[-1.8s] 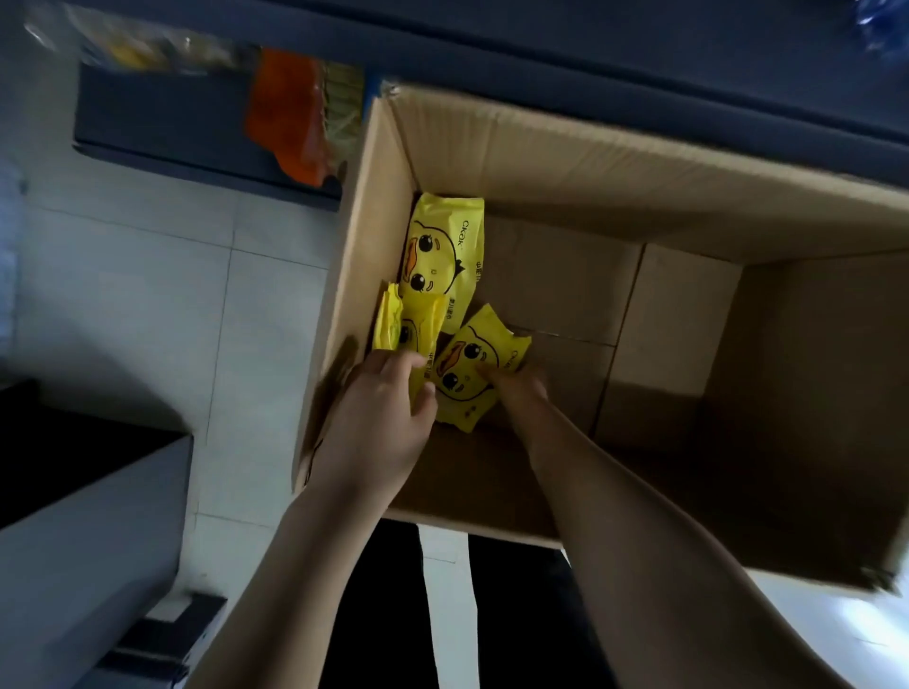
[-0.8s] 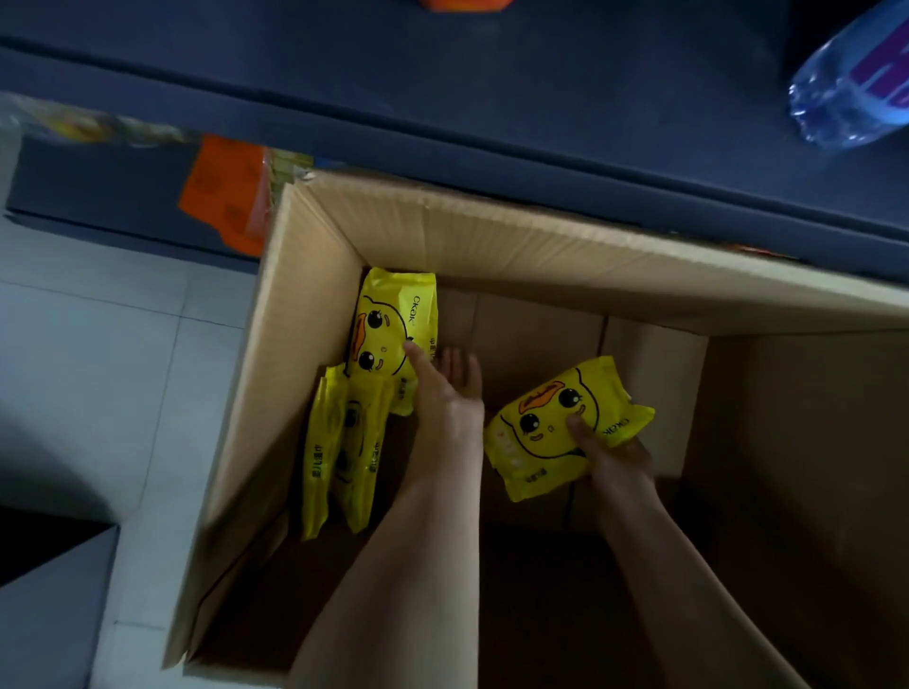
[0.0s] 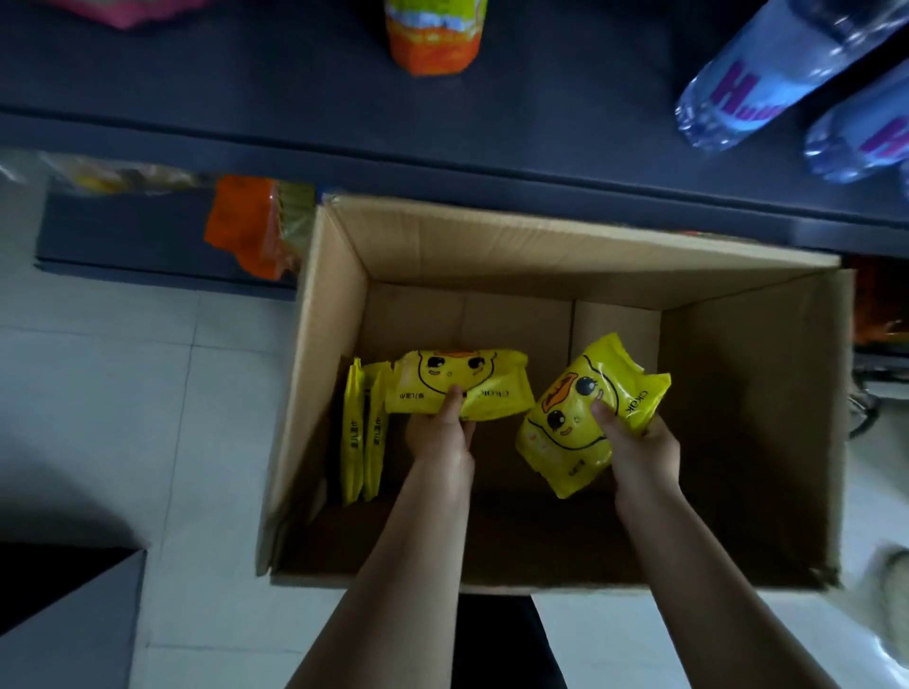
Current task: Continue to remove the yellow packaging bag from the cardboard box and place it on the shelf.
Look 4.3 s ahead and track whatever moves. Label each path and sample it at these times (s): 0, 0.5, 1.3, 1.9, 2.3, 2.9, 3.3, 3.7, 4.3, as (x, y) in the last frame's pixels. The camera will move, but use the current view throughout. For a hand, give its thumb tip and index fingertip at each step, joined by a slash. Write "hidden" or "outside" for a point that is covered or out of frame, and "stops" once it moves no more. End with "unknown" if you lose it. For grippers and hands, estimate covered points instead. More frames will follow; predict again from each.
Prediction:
yellow duck wipes pack: (587, 413) (728, 420) hidden hidden hidden hidden hidden hidden hidden
yellow duck wipes pack: (459, 384) (467, 352) hidden hidden hidden hidden hidden hidden hidden
left hand: (461, 387)/(449, 388) (438, 305)/(429, 285) unknown
right hand: (597, 398)/(609, 400) (821, 380)/(818, 416) unknown

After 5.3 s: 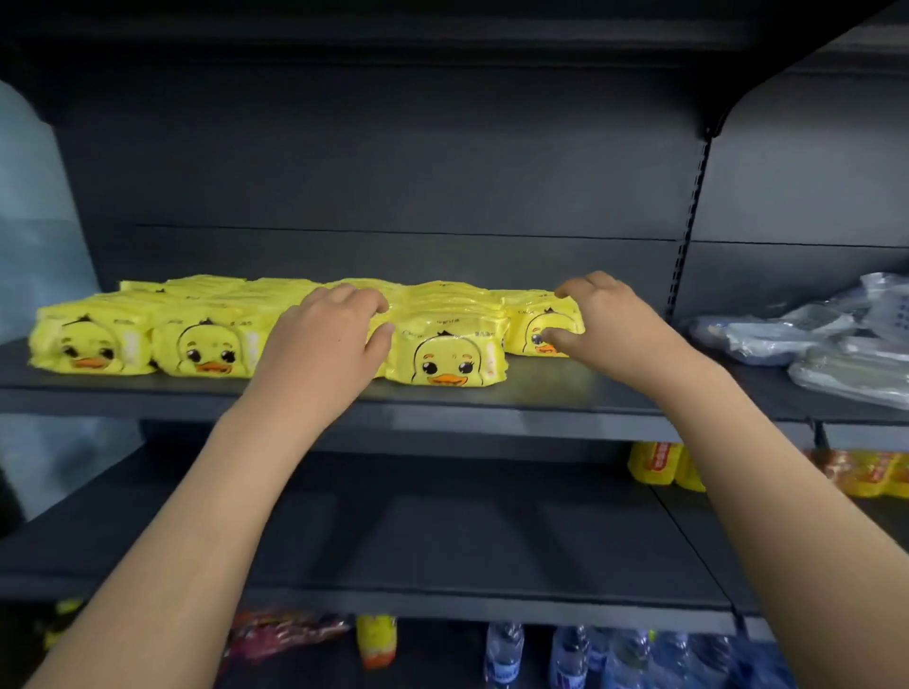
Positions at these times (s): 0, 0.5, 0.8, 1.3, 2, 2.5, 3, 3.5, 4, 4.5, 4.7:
left hand: (386, 319)/(380, 301) (204, 658)/(198, 589) outside outside outside outside outside outside outside outside outside
right hand: (539, 333)/(553, 294) (466, 625)/(488, 555) outside/(425, 672) outside outside outside outside outside outside outside outside

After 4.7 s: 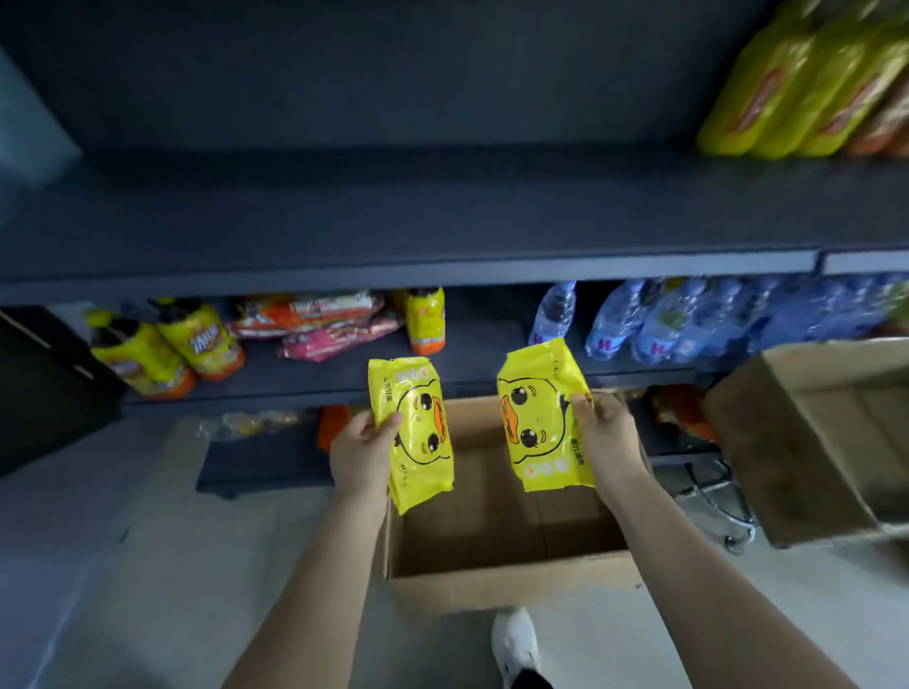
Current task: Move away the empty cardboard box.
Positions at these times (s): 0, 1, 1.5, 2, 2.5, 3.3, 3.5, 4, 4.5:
yellow duck wipes pack: (545, 415) outside outside outside outside outside outside outside outside
yellow duck wipes pack: (413, 432) outside outside outside outside hidden hidden hidden hidden
left hand: (399, 414)/(397, 413) outside outside outside outside outside outside outside outside
right hand: (578, 395)/(568, 405) outside outside outside outside outside outside outside outside

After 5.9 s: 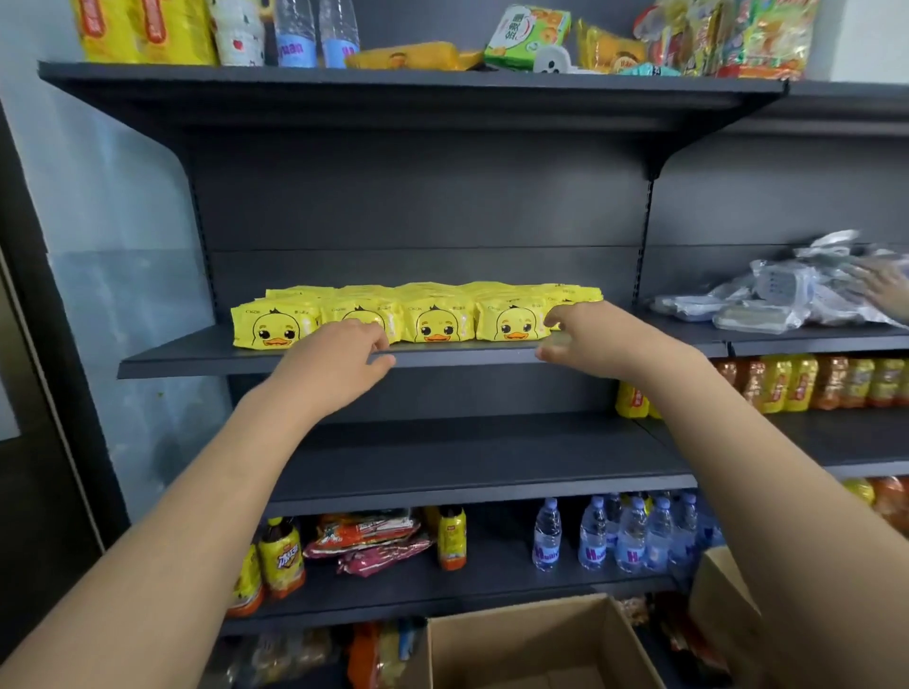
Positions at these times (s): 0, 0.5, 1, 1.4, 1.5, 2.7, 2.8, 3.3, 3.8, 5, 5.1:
open cardboard box: (533, 649) (533, 649) (533, 649) (533, 649) (533, 649) outside outside outside outside outside outside
left hand: (390, 349)/(386, 344) (396, 390)/(396, 385) (480, 480)/(478, 478) (510, 538)/(509, 539) (514, 552)/(513, 553) (527, 618)/(527, 620) (529, 618)/(530, 621) (561, 607)/(564, 606) (632, 572)/(649, 572) outside outside
right hand: (531, 347)/(539, 320) (508, 402)/(523, 376) (571, 532)/(586, 525) (577, 630)/(593, 638) (572, 649)/(587, 660) outside outside outside outside unknown

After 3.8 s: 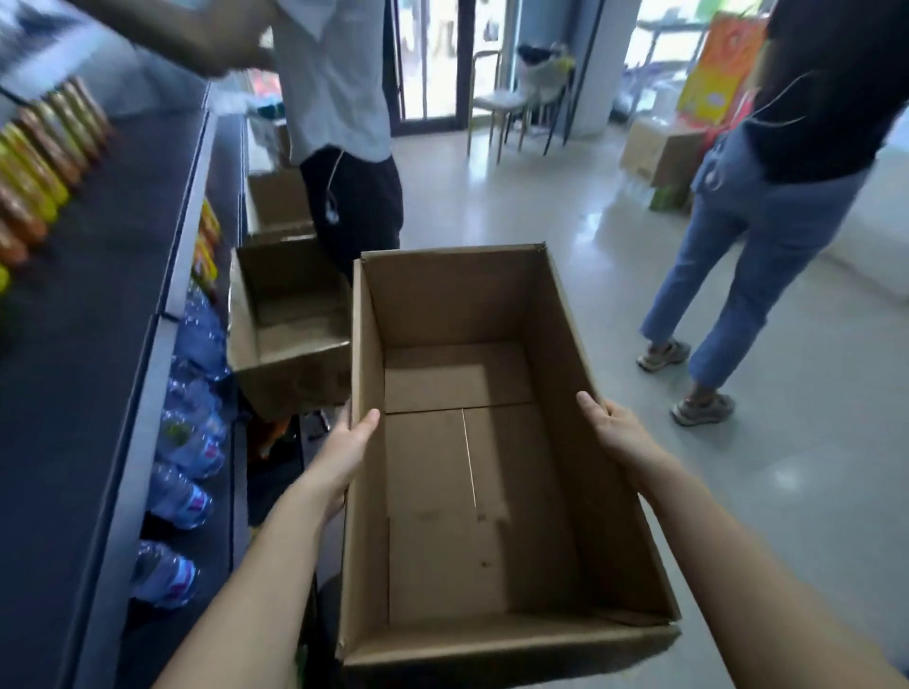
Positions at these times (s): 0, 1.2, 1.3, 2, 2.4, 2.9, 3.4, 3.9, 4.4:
open cardboard box: (486, 462) (675, 228) (683, 212) (895, 217) outside outside outside outside outside
left hand: (377, 397)/(352, 390) (595, 140)/(583, 139) (605, 127)/(596, 128) (856, 122)/(832, 137) outside outside outside outside outside/(895, 61)
right hand: (581, 386)/(580, 416) (805, 134)/(784, 172) (813, 126)/(791, 165) outside outside outside outside outside outside

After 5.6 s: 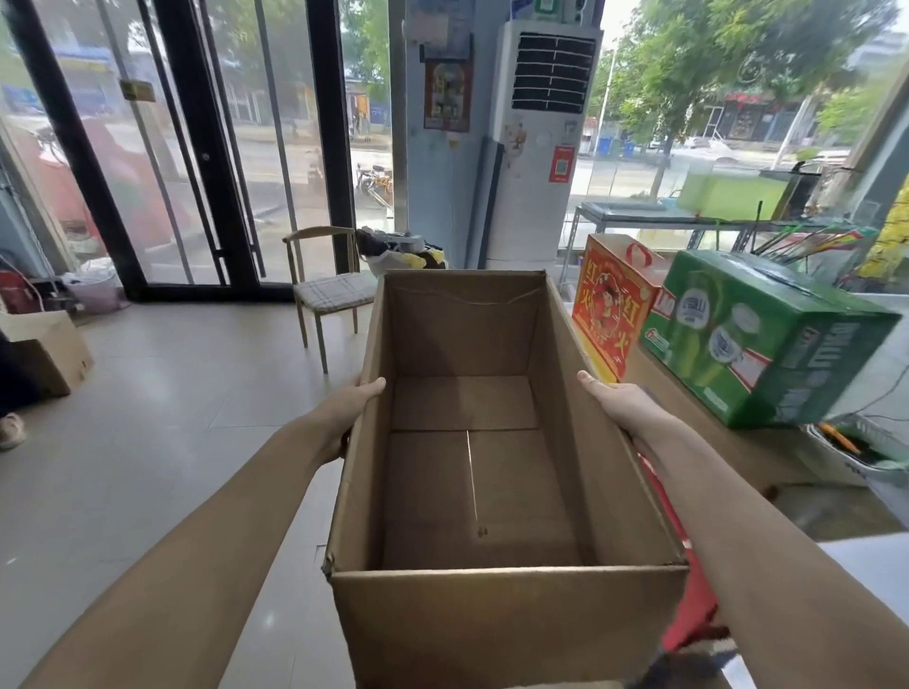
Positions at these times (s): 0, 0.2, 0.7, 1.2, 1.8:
open cardboard box: (486, 469) (475, 408) (494, 352) (510, 341) (518, 360)
left hand: (383, 375)/(383, 373) (398, 338)/(387, 340) (441, 307)/(428, 311) (468, 316)/(453, 320) (480, 340)/(467, 343)
right hand: (572, 363)/(588, 385) (543, 329)/(556, 352) (547, 305)/(557, 321) (550, 314)/(557, 327) (556, 345)/(561, 355)

